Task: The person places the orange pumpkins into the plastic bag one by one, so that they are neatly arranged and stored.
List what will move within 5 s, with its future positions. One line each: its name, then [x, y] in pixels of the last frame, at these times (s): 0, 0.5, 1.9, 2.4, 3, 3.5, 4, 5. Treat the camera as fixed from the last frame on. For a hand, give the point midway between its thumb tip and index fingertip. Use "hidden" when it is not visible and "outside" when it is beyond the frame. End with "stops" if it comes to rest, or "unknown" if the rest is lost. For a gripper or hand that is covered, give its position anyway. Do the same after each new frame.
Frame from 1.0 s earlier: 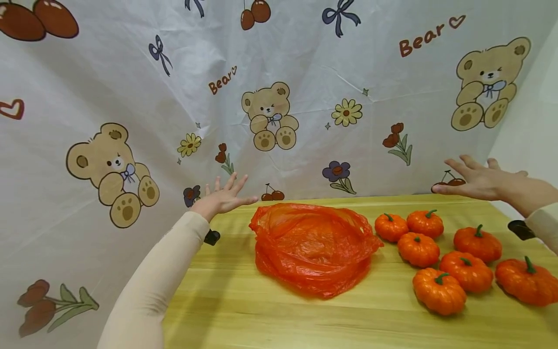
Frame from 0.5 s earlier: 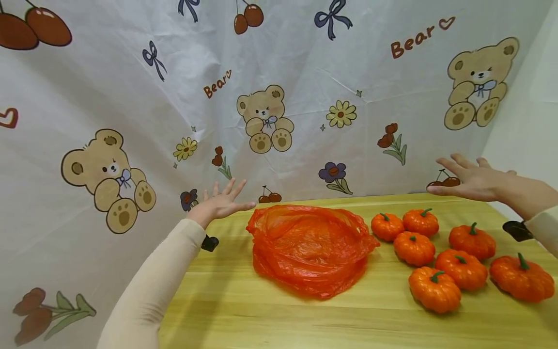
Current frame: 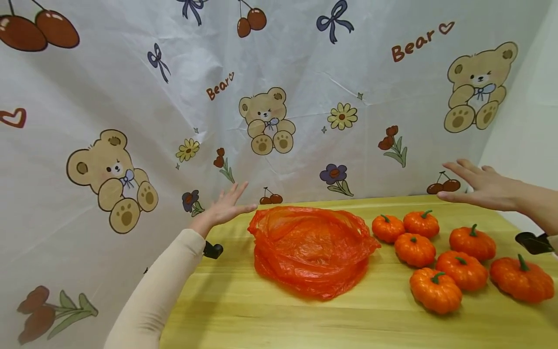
small orange pumpkin: [521, 279] [521, 279] [521, 279] [521, 279] [521, 279] [523, 280] [521, 261] [464, 230]
left hand: [254, 193] [258, 196] [266, 214] [268, 218] stops
right hand: [449, 177] [457, 181] [494, 218] [498, 245] [511, 264] [519, 271] [515, 255] [459, 225]

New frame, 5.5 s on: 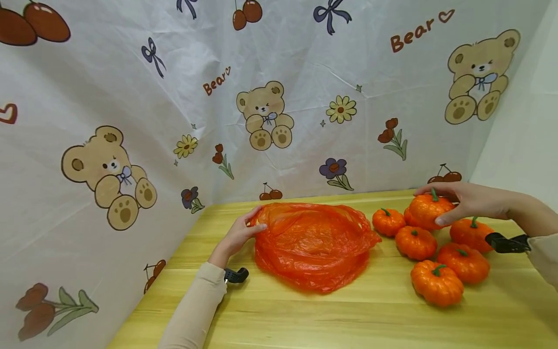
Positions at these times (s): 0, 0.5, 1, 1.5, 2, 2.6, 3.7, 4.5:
small orange pumpkin: [432, 210] [406, 205] [377, 197] [356, 194] [340, 195] [311, 198] [286, 208] [284, 213]
right hand: [431, 208] [404, 205] [377, 198] [357, 195] [339, 195] [310, 201] [285, 210] [287, 214]

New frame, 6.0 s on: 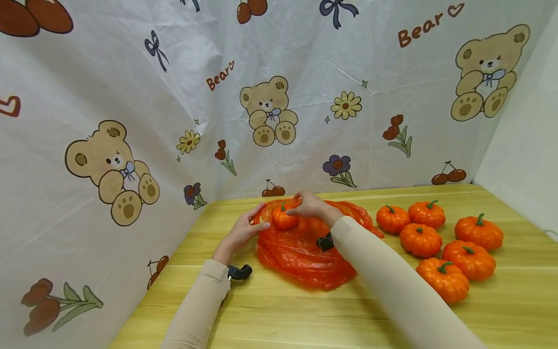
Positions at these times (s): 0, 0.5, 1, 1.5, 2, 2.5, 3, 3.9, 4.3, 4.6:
right hand: [294, 207] [294, 199] [295, 199] [305, 207] [331, 218] [356, 227] [387, 234] [429, 250] [435, 261] [437, 268]

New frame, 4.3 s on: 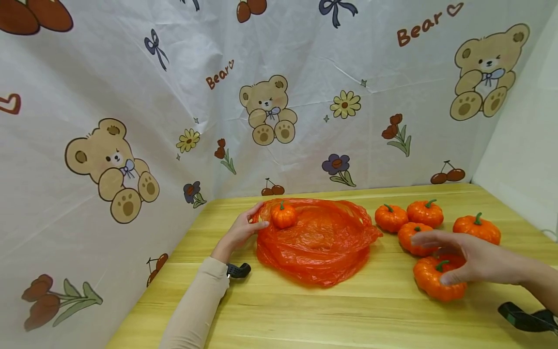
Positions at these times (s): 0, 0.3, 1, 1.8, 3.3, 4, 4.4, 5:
small orange pumpkin: [439, 278] [438, 278] [428, 278] [426, 282] [399, 242] [375, 214] [358, 207] [328, 201]
right hand: [432, 259] [434, 266] [422, 271] [417, 274] [391, 236] [370, 213] [355, 208] [327, 200]

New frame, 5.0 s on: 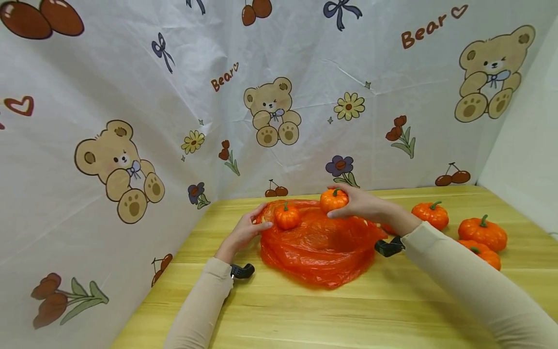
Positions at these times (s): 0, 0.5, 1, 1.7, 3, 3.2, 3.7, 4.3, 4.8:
small orange pumpkin: [334, 202] [321, 201] [311, 209] [310, 212] stops
right hand: [331, 201] [319, 203] [311, 212] [310, 214] [315, 213] [317, 213] [320, 217] [326, 217] [333, 217]

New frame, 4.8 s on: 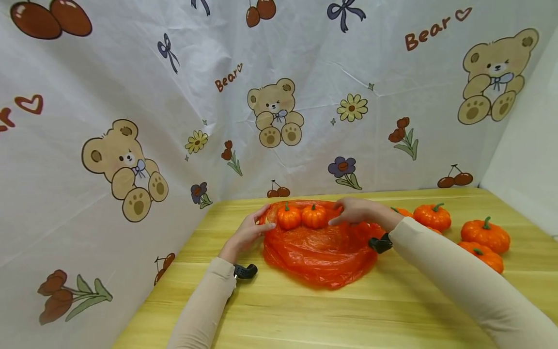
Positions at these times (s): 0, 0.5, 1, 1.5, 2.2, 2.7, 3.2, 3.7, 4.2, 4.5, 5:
right hand: [335, 218] [339, 221] [350, 223] [370, 222] [407, 221] [436, 225] [463, 222] [473, 233] [476, 249] [475, 256] [476, 260]

